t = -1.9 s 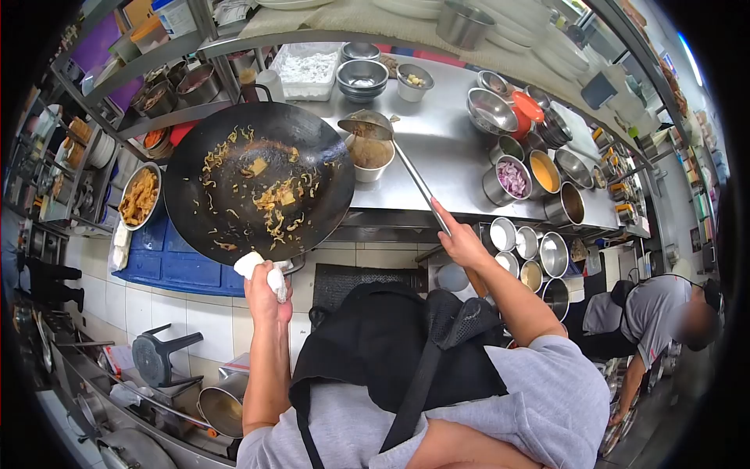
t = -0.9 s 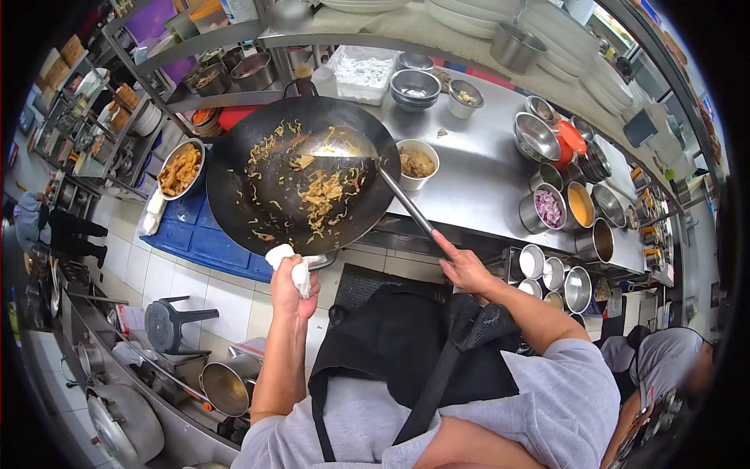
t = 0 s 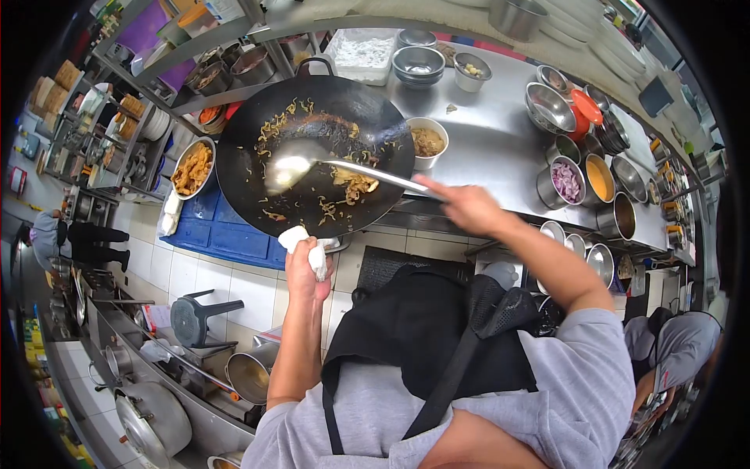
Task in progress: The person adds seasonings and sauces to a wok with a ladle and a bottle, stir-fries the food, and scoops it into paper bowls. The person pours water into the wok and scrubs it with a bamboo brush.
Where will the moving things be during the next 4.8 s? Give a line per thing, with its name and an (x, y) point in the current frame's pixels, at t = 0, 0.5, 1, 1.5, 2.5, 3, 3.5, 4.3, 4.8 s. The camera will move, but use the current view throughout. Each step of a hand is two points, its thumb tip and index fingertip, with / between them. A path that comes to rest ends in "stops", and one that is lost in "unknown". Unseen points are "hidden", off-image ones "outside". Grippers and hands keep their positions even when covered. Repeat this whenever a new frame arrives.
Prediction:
large black wok: (315, 157) (324, 148) (331, 142) (330, 134) (322, 138) (359, 131) (467, 128) (487, 411) outside
long-handled steel ladle: (357, 169) (415, 140) (464, 133) (484, 141) (503, 131) (482, 145) (513, 208) (321, 446) outside
folded white cloth: (302, 246) (312, 238) (332, 226) (342, 215) (330, 218) (337, 220) (388, 167) (384, 242) outside
left hand: (310, 236)/(313, 240) (321, 229)/(324, 232) (345, 215)/(346, 219) (358, 202)/(356, 207) (343, 205)/(344, 210) (348, 203)/(357, 211) (404, 161)/(405, 172) (373, 271)/(353, 275) outside
right hand: (454, 205)/(422, 178) (498, 179)/(467, 154) (533, 161)/(503, 139) (545, 164)/(520, 147) (568, 158)/(540, 138) (525, 223)/(523, 203) (493, 291)/(499, 276) (185, 385)/(192, 399) (170, 401)/(172, 407)

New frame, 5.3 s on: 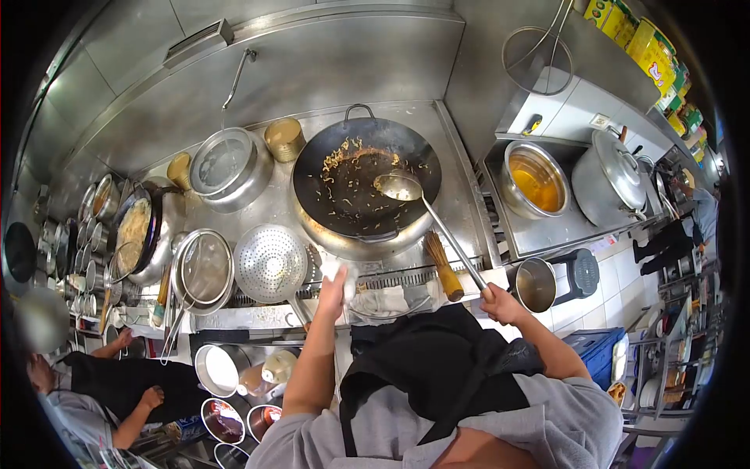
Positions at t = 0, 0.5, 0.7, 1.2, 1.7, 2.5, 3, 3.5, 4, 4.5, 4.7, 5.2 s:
long-handled steel ladle: (438, 220) (382, 166) (310, 131) (291, 132) (223, 157) (405, 135) (409, 196) (421, 154) (339, 137) (221, 169) (225, 166) (354, 132)
folded white cloth: (337, 276) (335, 300) (328, 299) (325, 304) (325, 304) (325, 304) (325, 304) (325, 304) (320, 298) (319, 295) (320, 295) (352, 296)
left hand: (346, 268)/(346, 265) (341, 309)/(322, 292) (340, 310)/(312, 292) (362, 379)/(350, 370) (357, 386)/(347, 382) (347, 392)/(342, 387) (350, 385)/(345, 382) (363, 366)/(358, 363) (320, 300)/(307, 297) (342, 304)/(324, 294) (346, 306)/(328, 296) (323, 319)/(319, 320)
right hand: (480, 307)/(483, 299) (437, 255)/(436, 234) (359, 173)/(344, 147) (317, 162)/(309, 142) (224, 180)/(223, 181) (422, 157)/(424, 151) (461, 240)/(445, 222) (473, 221)/(461, 192) (380, 202)/(370, 168) (223, 181)/(227, 180) (229, 168)/(232, 170) (378, 143)/(379, 139)

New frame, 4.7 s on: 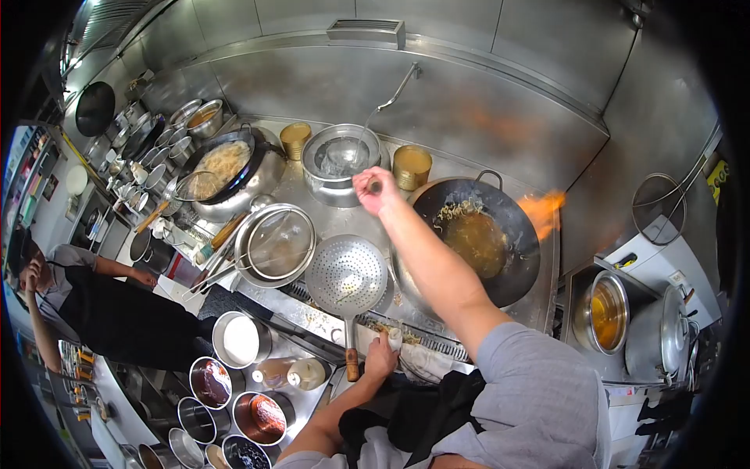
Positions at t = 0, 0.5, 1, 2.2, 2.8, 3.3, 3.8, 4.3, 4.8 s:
long-handled steel ladle: (361, 168) (515, 215) (582, 305) (558, 262) (536, 293) (576, 274) (529, 289) (569, 307) (547, 317)
folded white cloth: (391, 338) (438, 363) (438, 363) (438, 363) (438, 363) (438, 363) (438, 363) (438, 363) (436, 341)
perforated steel skimmer with wooden handle: (347, 277) (347, 277) (367, 278) (449, 208) (454, 241) (463, 197) (357, 206) (350, 271) (352, 262)
left hand: (398, 352)/(386, 335) (373, 355)/(368, 353) (403, 397)/(395, 387) (451, 300)/(438, 271) (464, 305)/(461, 300) (455, 301)/(450, 263) (384, 337)/(365, 303) (354, 351)/(351, 342) (395, 352)/(389, 330)
right hand: (365, 172)/(367, 175) (528, 236)/(529, 232) (584, 336)/(570, 313) (554, 307)/(553, 276) (538, 338)/(532, 306) (561, 328)/(563, 296) (544, 330)/(532, 305) (536, 376)/(554, 349) (510, 370)/(523, 352)

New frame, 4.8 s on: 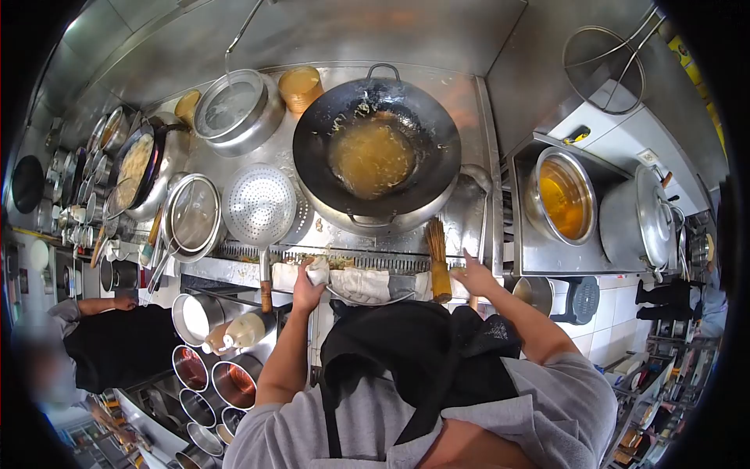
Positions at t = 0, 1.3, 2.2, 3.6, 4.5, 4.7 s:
large black wok: (376, 148) (362, 138) (366, 141) stops
folded white cloth: (318, 272) (266, 194) (277, 180) (281, 161) (278, 174) (280, 171)
bamboo wok brush: (438, 259) (360, 190) (337, 169) (401, 117) (351, 164) (419, 168)
left hand: (322, 283)/(309, 262) (312, 192)/(291, 189) (315, 196)/(299, 187) stops
right hand: (453, 277)/(467, 253) (368, 189)/(363, 175) (355, 171)/(352, 161) (413, 135)/(413, 125) (370, 175)/(368, 158) (432, 171)/(426, 159)

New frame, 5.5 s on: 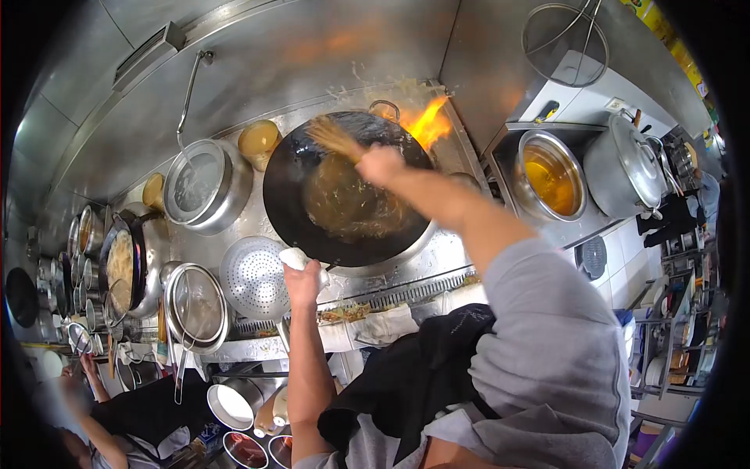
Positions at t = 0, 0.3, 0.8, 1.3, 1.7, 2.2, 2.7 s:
folded white cloth: (299, 260) (297, 265) (297, 260) (278, 327) (289, 298) (299, 261) (299, 262)
bamboo wok brush: (340, 142) (365, 229) (312, 188) (332, 145) (418, 202) (373, 238) (323, 201)
left hand: (314, 263)/(304, 255) (313, 258)/(297, 256) (312, 262)/(295, 259) (281, 321)/(281, 311) (288, 292)/(291, 287) (312, 262)/(294, 256) (313, 259)/(300, 256)
right hand: (366, 166)/(363, 146) (395, 235)/(380, 216) (342, 205)/(336, 184) (342, 175)/(346, 158) (421, 196)/(416, 192) (398, 238)/(392, 228) (344, 215)/(343, 198)

